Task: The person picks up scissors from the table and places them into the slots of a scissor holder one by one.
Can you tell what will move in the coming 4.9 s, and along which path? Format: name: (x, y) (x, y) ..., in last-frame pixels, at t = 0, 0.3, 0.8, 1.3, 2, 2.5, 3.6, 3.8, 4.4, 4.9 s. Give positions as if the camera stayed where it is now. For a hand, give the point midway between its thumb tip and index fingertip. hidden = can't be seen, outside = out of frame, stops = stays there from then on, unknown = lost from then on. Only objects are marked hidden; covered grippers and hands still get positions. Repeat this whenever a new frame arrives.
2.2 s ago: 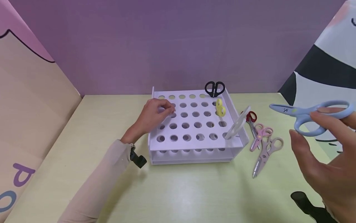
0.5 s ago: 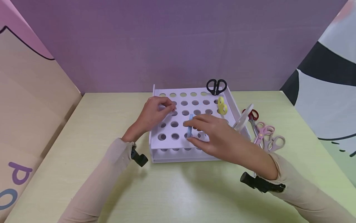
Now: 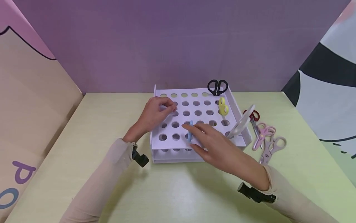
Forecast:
right hand: (194, 136) (201, 141) (216, 149) (241, 150) (254, 152) (270, 137) (264, 125) (263, 128) stops

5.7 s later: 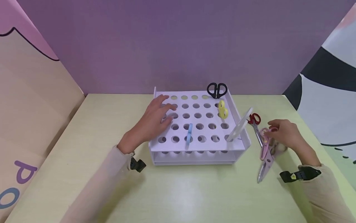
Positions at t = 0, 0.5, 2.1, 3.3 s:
small pink scissors: (267, 142) (270, 146) (276, 109) hidden
right hand: (269, 128) (272, 128) (292, 100) unknown

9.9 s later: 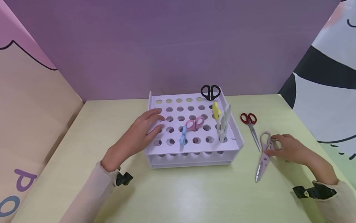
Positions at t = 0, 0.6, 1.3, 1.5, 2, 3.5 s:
large dusty pink kitchen scissors: (265, 157) (262, 162) (267, 151) (269, 140) (278, 110) hidden
left hand: (171, 123) (180, 129) stops
right hand: (272, 144) (272, 151) (287, 134) (290, 126) (307, 101) unknown

